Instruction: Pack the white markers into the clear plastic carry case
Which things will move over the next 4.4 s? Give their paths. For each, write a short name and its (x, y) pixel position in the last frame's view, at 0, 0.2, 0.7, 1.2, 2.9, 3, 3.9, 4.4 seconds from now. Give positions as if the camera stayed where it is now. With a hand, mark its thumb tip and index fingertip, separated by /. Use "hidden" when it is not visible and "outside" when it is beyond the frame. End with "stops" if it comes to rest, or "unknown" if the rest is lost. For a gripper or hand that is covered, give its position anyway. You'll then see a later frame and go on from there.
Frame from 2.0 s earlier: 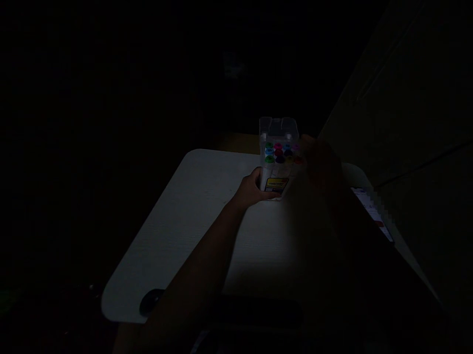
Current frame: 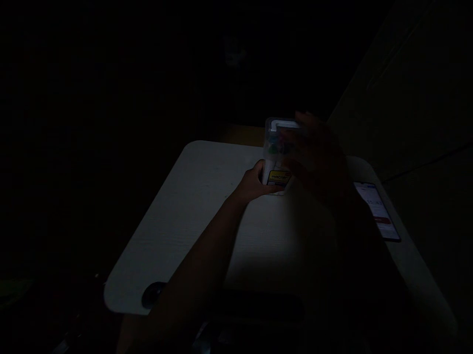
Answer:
left hand: (283, 189)/(273, 167) (282, 189)/(272, 169) (279, 187)/(273, 170) (281, 188)/(273, 170) (260, 187)/(262, 170) unknown
right hand: (285, 162)/(280, 132) (278, 165)/(276, 134) (283, 165)/(283, 132) (285, 168)/(281, 132) (301, 175)/(303, 163) (301, 175)/(302, 163) (294, 175)/(301, 167) (301, 171)/(299, 167)

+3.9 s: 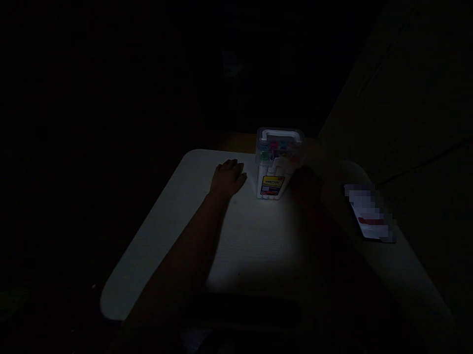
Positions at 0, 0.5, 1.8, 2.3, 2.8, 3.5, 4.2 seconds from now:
left hand: (245, 175)/(244, 168) (244, 175)/(243, 167) (243, 169)/(243, 150) (277, 197)/(261, 152) (276, 192)/(265, 158) (275, 189)/(265, 156) (274, 191)/(266, 163)
right hand: (289, 180)/(296, 172) (296, 176)/(294, 172) (288, 176)/(295, 168) (289, 176)/(296, 169) (304, 160)/(310, 135) (287, 167)/(279, 151) (281, 161)/(287, 134)

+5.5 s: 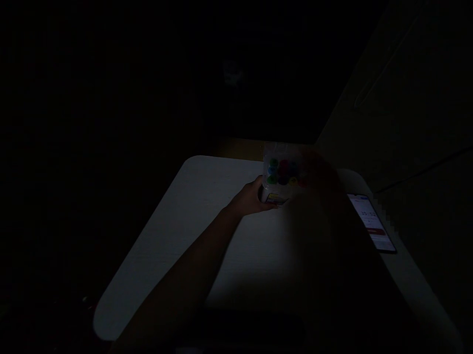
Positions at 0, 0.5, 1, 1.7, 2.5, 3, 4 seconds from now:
clear plastic marker case: (279, 181) (280, 178) (269, 183) (266, 187) (265, 189) (266, 188) (263, 184)
left hand: (278, 210)/(273, 181) (269, 198)/(265, 172) (247, 187)/(250, 170) (241, 173)/(244, 171) (241, 174)/(244, 172) (240, 173)/(244, 172) (237, 172)/(241, 170)
right hand: (303, 157)/(294, 148) (302, 177)/(301, 160) (292, 188)/(291, 182) (288, 190)/(288, 187) (293, 191)/(290, 192) (289, 191)/(287, 192) (297, 189)/(293, 185)

